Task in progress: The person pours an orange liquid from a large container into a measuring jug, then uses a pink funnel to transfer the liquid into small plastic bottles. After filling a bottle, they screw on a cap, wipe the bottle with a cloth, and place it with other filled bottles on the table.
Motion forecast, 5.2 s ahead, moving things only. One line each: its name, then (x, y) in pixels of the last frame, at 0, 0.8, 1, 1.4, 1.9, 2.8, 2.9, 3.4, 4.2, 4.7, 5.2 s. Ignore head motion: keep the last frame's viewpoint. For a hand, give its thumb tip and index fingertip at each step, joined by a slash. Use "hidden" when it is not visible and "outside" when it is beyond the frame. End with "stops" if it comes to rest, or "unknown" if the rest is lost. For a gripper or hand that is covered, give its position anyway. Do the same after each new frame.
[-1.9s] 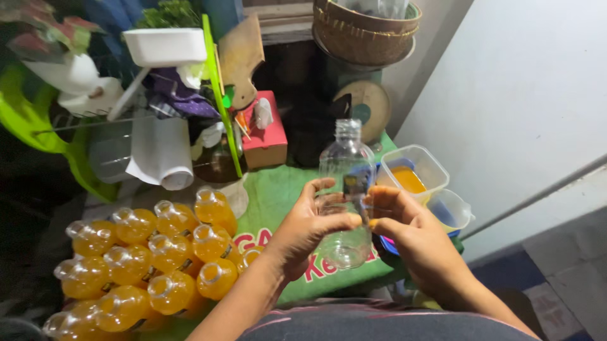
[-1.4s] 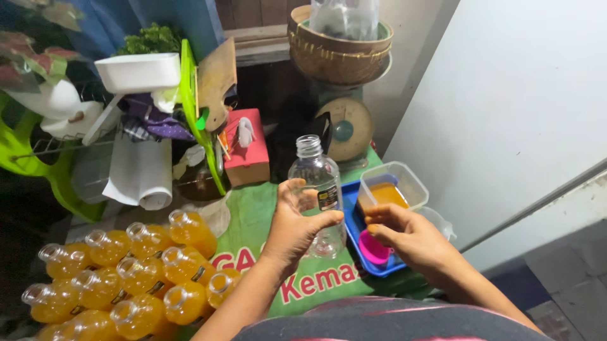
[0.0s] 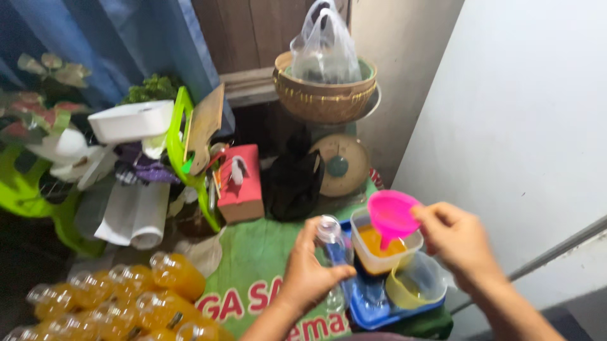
clear plastic bottle: (331, 260) (364, 249) (363, 235) (364, 246) (358, 243) (325, 239) (324, 244) (326, 252) (312, 276) (295, 287) (291, 295)
pink funnel: (393, 217) (379, 184) (394, 172) (374, 182) (366, 185) (322, 182) (321, 186) (322, 193) (306, 210) (280, 233) (276, 251)
blue plastic tray: (387, 279) (387, 279) (387, 279) (387, 279) (387, 279) (372, 279) (372, 283) (366, 278) (331, 285) (328, 293) (328, 293)
clear square plastic container: (384, 244) (384, 244) (384, 244) (384, 244) (384, 244) (384, 244) (384, 244) (372, 234) (343, 244) (321, 247) (321, 247)
translucent measuring jug: (416, 282) (416, 282) (416, 282) (416, 282) (416, 282) (416, 282) (416, 282) (385, 282) (356, 288) (346, 291) (355, 288)
left hand: (354, 269)/(333, 223) (387, 237)/(378, 204) (385, 228)/(376, 205) (389, 224)/(386, 199) (377, 214)/(376, 200) (338, 211)/(340, 204) (335, 214)/(336, 206) (338, 221)/(340, 216) (322, 239)/(320, 229) (300, 257)/(299, 252) (297, 269)/(283, 253)
right hand: (415, 211)/(413, 226) (414, 169)/(406, 183) (431, 160)/(422, 174) (401, 172)/(396, 180) (475, 177)/(466, 183) (424, 292)/(433, 284) (421, 302)/(430, 288) (411, 306)/(416, 289) (385, 304)/(386, 288) (366, 280)/(369, 265) (365, 271)/(375, 262)

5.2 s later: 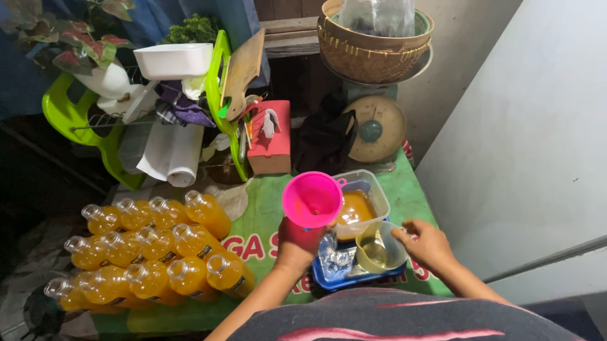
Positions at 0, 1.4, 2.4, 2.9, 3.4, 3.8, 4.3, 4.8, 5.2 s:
clear plastic bottle: (323, 242) (319, 244) (329, 257) stops
pink funnel: (312, 200) (304, 203) (320, 217) stops
clear square plastic container: (358, 203) (361, 167) (376, 188) (376, 190) (374, 189) stops
left hand: (332, 219)/(319, 203) (326, 225)/(313, 211) (340, 241)/(328, 223) stops
right hand: (394, 233)/(405, 226) (396, 152)/(395, 152) (411, 181)/(414, 177) (412, 182)/(417, 180) stops

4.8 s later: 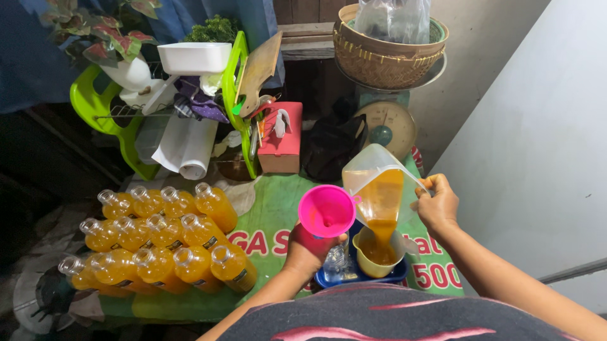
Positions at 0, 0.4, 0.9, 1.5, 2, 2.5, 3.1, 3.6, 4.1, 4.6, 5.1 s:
right hand: (418, 187)/(423, 188) (418, 189)/(423, 188) (418, 191)/(424, 192) (418, 190)/(424, 192) (420, 190)/(423, 191) (418, 191)/(422, 191) (423, 193)/(428, 198) (426, 196)/(429, 200) (424, 198)/(427, 201) (422, 197)/(427, 200) (401, 182)/(402, 191)

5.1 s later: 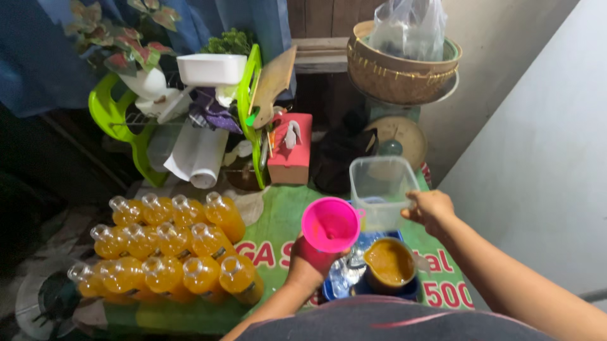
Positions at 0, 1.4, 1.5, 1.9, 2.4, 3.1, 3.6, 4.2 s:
clear plastic bottle: (340, 268) (351, 248) (351, 249) (350, 256) (349, 261) (349, 258) (347, 253) (349, 251)
pink funnel: (331, 225) (350, 209) (351, 210) (350, 217) (350, 228) (354, 223) (353, 219) (357, 218)
clear square plastic container: (383, 189) (372, 198) stops
translucent measuring jug: (390, 264) (390, 253) (391, 253) (392, 251) (393, 251) (392, 253) (406, 251) (418, 219)
left hand: (348, 249)/(335, 227) (368, 225)/(351, 198) (368, 226)/(352, 201) (360, 231)/(344, 211) (358, 242)/(341, 224) (362, 245)/(346, 226) stops
right hand: (409, 192)/(410, 201) (419, 233)/(414, 249) (418, 234)/(415, 249) (418, 235)/(413, 248) (417, 234)/(420, 262) (417, 240)/(416, 256) (438, 237)/(436, 253) (463, 198)/(459, 214)

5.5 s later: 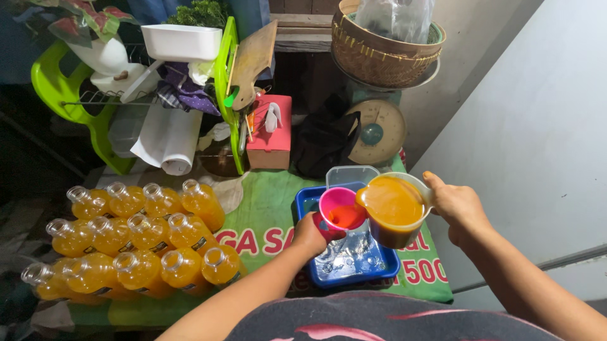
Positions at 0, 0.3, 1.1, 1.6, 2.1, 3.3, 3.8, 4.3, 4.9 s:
pink funnel: (342, 208) (342, 209) (329, 205) (327, 205) (327, 205) (334, 205) stops
translucent measuring jug: (395, 207) (394, 208) (380, 202) (379, 201) (378, 200) (384, 202) stops
right hand: (428, 175)/(426, 198) (426, 175)/(424, 198) (410, 169)/(409, 192) (408, 167)/(407, 190) (409, 167)/(408, 191) (413, 167)/(415, 188) (412, 165)/(414, 189) stops

